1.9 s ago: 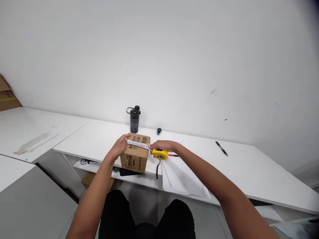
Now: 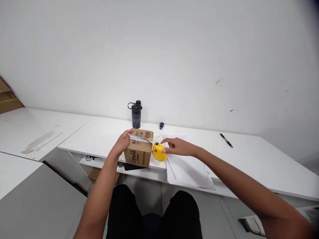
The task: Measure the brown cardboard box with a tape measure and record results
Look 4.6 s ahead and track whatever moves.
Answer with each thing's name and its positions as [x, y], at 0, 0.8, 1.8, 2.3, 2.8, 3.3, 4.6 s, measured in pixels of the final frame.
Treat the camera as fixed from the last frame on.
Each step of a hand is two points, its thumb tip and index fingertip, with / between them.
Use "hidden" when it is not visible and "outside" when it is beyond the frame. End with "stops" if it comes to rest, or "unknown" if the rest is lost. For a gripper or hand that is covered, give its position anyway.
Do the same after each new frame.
yellow tape measure: [159, 152] [160, 152] [161, 140] [162, 140] [156, 138] [154, 137] [146, 153]
left hand: [131, 132]/[134, 131] [130, 133]/[132, 130] [130, 134]/[130, 131] [131, 134]/[130, 131] [126, 134]/[121, 132] [123, 126]/[123, 122] [143, 121]/[137, 126]
right hand: [162, 152]/[161, 146] [167, 161]/[165, 156] [167, 136]/[165, 142] [161, 143]/[166, 132] [154, 142]/[158, 131] [153, 142]/[156, 133] [144, 155]/[152, 141]

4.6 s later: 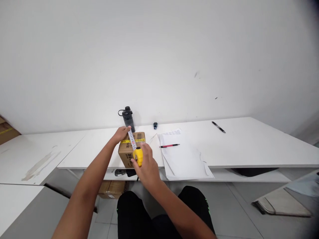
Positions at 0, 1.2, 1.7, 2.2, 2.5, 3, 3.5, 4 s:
brown cardboard box: [131, 150] [127, 157] [135, 147] stops
yellow tape measure: [139, 156] [156, 145] [118, 145] [150, 144] [147, 144] [147, 135] [163, 170] [174, 174]
left hand: [132, 127]/[128, 133] [120, 165]/[116, 158] [111, 147]/[115, 150] unknown
right hand: [135, 159]/[140, 144] [153, 149]/[159, 140] [122, 150]/[109, 141] [151, 146]/[144, 138] [149, 147]/[141, 138] [150, 140]/[145, 128] [170, 173]/[164, 161] [171, 143]/[171, 143]

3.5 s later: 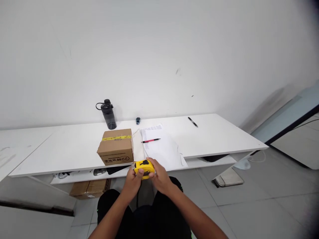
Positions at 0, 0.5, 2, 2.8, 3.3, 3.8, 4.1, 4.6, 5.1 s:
yellow tape measure: [144, 169] [155, 170] [145, 171] [145, 171] [145, 170] [146, 170] [146, 170] [139, 175] [126, 165]
red pen: [151, 140] [149, 139] [154, 143] [155, 143] [155, 143] [156, 143] [156, 143] [146, 146] [141, 144]
left hand: [142, 169]/[145, 166] [160, 170]/[155, 167] [149, 171]/[145, 169] [149, 169]/[147, 166] [149, 169]/[146, 167] [149, 168]/[145, 169] [149, 167]/[147, 167] [144, 185]/[137, 169] [118, 168]/[111, 159]
right hand: [151, 171]/[146, 159] [153, 140]/[153, 140] [147, 143]/[147, 149] [148, 142]/[149, 148] [148, 143]/[150, 149] [149, 143]/[151, 148] [148, 142]/[150, 148] [149, 143]/[148, 137] [123, 175]/[123, 162]

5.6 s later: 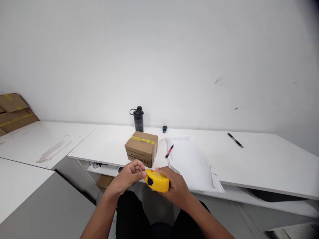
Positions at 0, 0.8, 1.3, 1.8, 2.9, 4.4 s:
yellow tape measure: [158, 181] [161, 144] [163, 156] [132, 165] [167, 158] [160, 153]
left hand: [146, 171]/[143, 168] [138, 136]/[132, 136] [134, 131]/[128, 128] unknown
right hand: [155, 186]/[155, 169] [162, 148]/[167, 140] [160, 162]/[167, 155] [124, 172]/[134, 155] [163, 161]/[172, 151] [160, 158]/[166, 142]

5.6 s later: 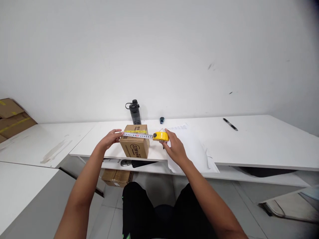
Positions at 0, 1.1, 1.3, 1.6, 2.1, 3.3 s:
yellow tape measure: [160, 136] [171, 158] [173, 158] [170, 164] stops
red pen: [168, 138] [168, 138] [166, 139] [180, 140] stops
left hand: [125, 132]/[123, 131] [171, 156]/[172, 152] [174, 156]/[175, 154] [170, 163]/[170, 162] [172, 163]/[168, 164] [174, 165]/[172, 161]
right hand: [162, 140]/[163, 128] [175, 138]/[170, 132] [172, 138]/[168, 135] [172, 137]/[172, 139] [171, 140]/[174, 147] [172, 141]/[176, 147]

